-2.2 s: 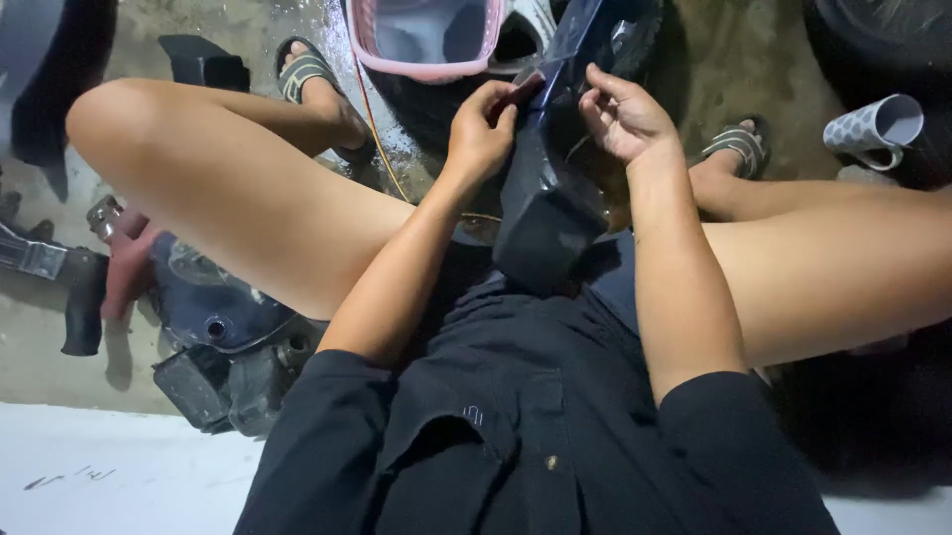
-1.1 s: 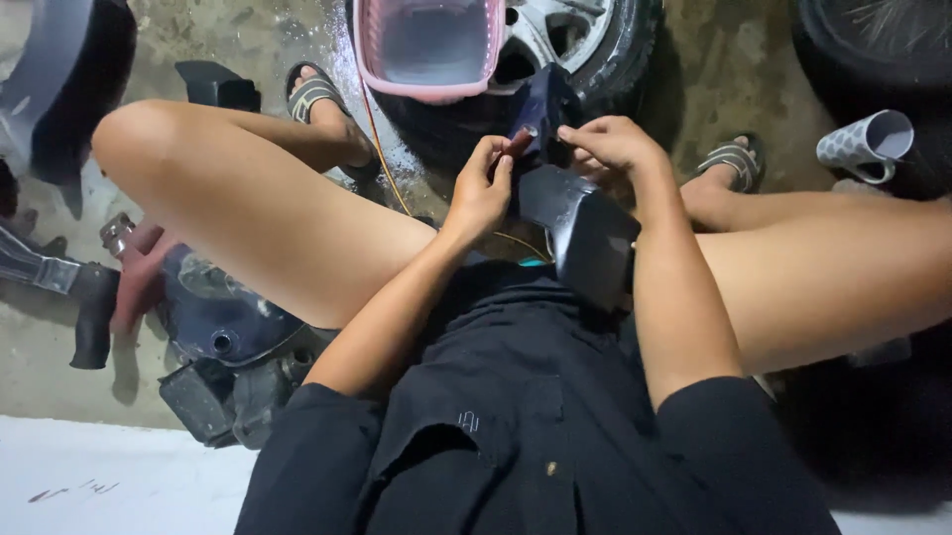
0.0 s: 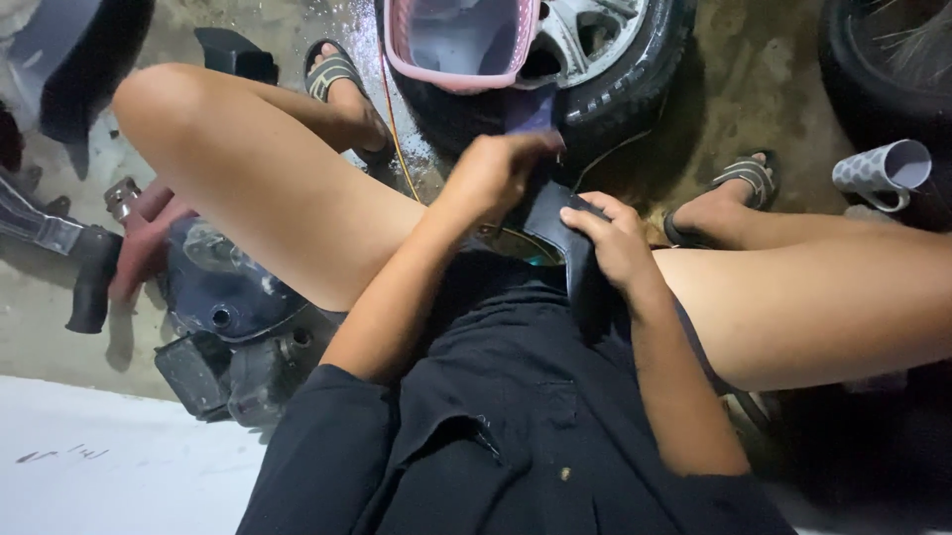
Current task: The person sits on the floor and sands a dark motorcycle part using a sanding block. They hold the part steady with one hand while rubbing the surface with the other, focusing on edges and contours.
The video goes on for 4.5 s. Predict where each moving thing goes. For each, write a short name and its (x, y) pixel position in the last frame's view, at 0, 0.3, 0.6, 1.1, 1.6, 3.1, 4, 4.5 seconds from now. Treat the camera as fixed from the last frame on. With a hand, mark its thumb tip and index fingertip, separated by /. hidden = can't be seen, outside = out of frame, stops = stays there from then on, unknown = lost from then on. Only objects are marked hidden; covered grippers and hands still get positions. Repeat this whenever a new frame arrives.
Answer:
dark blue motorcycle panel: (556, 201) (560, 215) (564, 212) (578, 219) (594, 212) (590, 198) stops
folded piece of sandpaper: (547, 144) (527, 134) (534, 132) (553, 143) (569, 158) (576, 129) (571, 150) (584, 135)
left hand: (538, 151)/(551, 138) (579, 154)/(560, 136) (576, 163)/(565, 142) (595, 183)/(585, 154) (603, 191)/(601, 174) (605, 148)/(603, 140) (595, 173)/(597, 157) (609, 152)/(611, 146)
right hand: (563, 214)/(567, 203) (560, 217)/(565, 209) (574, 216)/(575, 209) (586, 212)/(589, 207) (610, 213)/(608, 209) (601, 209)/(604, 207) stops

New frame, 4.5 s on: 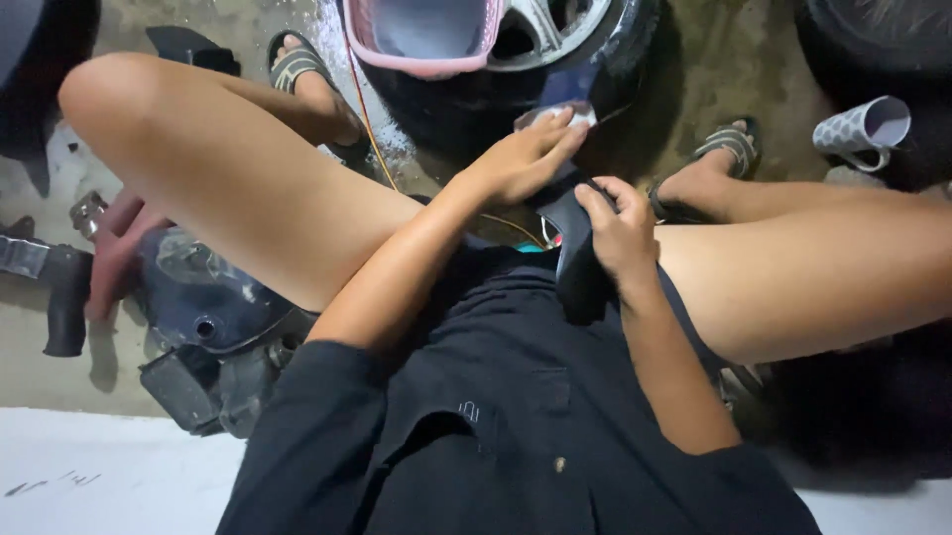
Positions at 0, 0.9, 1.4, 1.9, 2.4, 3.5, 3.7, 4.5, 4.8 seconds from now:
dark blue motorcycle panel: (565, 181) (566, 181) (564, 188) (561, 185) (560, 185) (559, 207) (560, 183) stops
folded piece of sandpaper: (556, 116) (543, 105) (562, 113) (568, 134) (566, 112) (564, 137) (567, 107) (513, 135) (543, 136)
left hand: (582, 132)/(585, 125) (580, 119)/(576, 107) (593, 142)/(588, 158) (580, 146)/(590, 159) (588, 120)/(594, 124) (587, 164)/(587, 175) (587, 132)/(593, 125) (545, 162)/(542, 141) (544, 143)/(551, 147)

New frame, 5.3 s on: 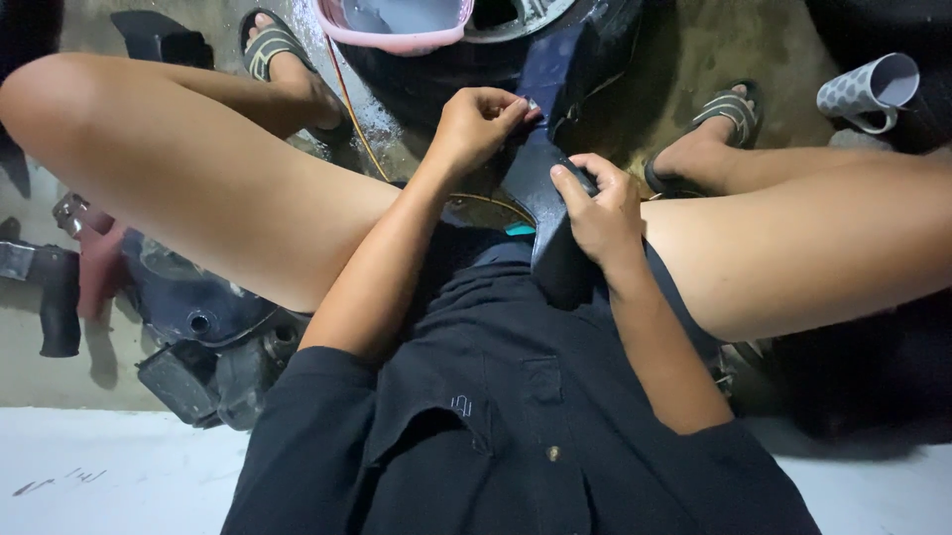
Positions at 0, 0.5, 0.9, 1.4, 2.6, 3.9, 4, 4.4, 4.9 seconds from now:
folded piece of sandpaper: (528, 108) (546, 121) (541, 108) (539, 113) (529, 112) (531, 66) (533, 88) (531, 69) (536, 82)
left hand: (528, 103)/(536, 113) (546, 106)/(545, 129) (568, 115)/(558, 107) (560, 124)/(547, 113) (551, 122)/(525, 109) (555, 67)/(529, 80) (555, 97)/(544, 90) (555, 71)/(520, 88) (557, 91)/(519, 101)
right hand: (558, 168)/(562, 169) (560, 169)/(564, 165) (562, 170)/(568, 164) (558, 170)/(561, 170) (533, 177)/(545, 170) (521, 179)/(545, 164) stops

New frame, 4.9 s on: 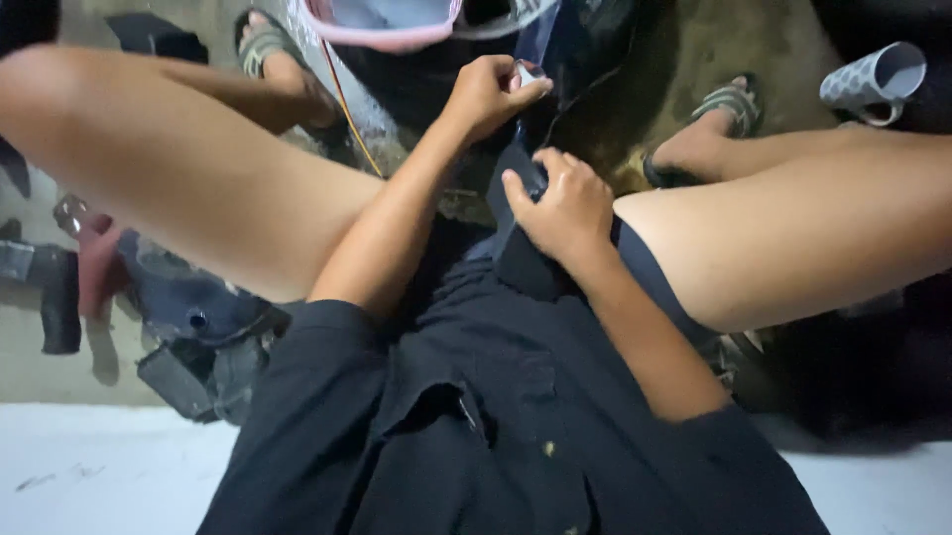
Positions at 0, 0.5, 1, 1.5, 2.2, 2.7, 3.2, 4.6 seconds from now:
folded piece of sandpaper: (527, 77) (528, 96) (525, 92) (524, 102) (523, 61) (524, 111) (525, 66) (527, 67)
left hand: (548, 87)/(510, 97) (549, 114)/(507, 107) (549, 111)/(529, 100) (547, 121)/(513, 116) (544, 61)/(499, 84) (540, 133)/(506, 126) (545, 74)/(510, 88) (539, 65)/(526, 83)

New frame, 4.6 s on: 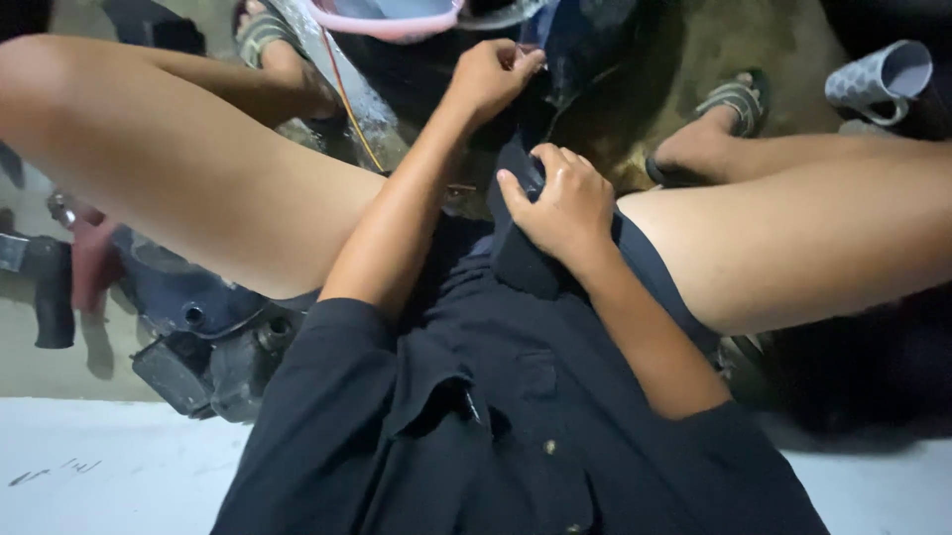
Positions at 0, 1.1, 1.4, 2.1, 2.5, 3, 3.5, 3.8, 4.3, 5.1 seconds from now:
dark blue motorcycle panel: (525, 140) (525, 138) (522, 138) (524, 138) (522, 148) (514, 140) (532, 155) stops
folded piece of sandpaper: (528, 56) (522, 64) (520, 66) (522, 61) (513, 103) (509, 86) (513, 76) (510, 93) (499, 82) (498, 80)
left hand: (541, 55)/(527, 73) (540, 68)/(509, 86) (535, 71)/(521, 86) (540, 68)/(513, 86) (527, 123)/(499, 125) (502, 81)/(500, 91) (530, 112)/(536, 79) (525, 118)/(534, 94) (536, 103)/(525, 79) (554, 83)/(544, 60)

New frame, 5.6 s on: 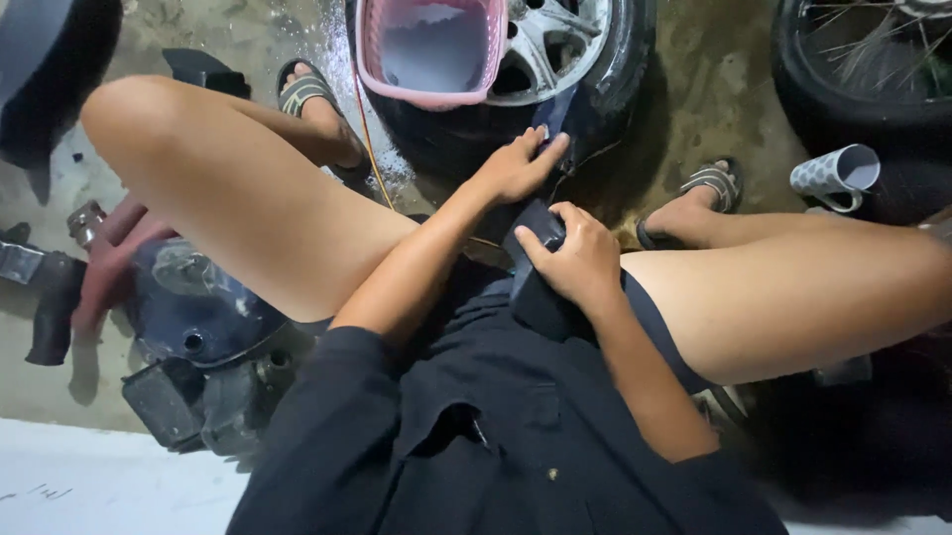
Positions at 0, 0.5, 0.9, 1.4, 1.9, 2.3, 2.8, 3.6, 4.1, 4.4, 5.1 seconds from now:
left hand: (567, 138)/(545, 130) (577, 150)/(549, 136) (578, 145)/(553, 134) (579, 154)/(547, 140) (571, 163)/(544, 146) (575, 159)/(546, 145) (569, 141)/(543, 135) (574, 141)/(547, 134) (558, 147)/(524, 130) (554, 134)/(523, 126) (564, 136)/(535, 132)
right hand: (520, 230)/(553, 215) (521, 231)/(555, 216) (523, 230)/(557, 213) (521, 234)/(553, 214) (521, 235)/(551, 221) (521, 236)/(551, 221) (522, 228)/(553, 216) (522, 223)/(552, 212) (506, 219)/(533, 208) (515, 219)/(542, 209) (520, 220)/(547, 209)

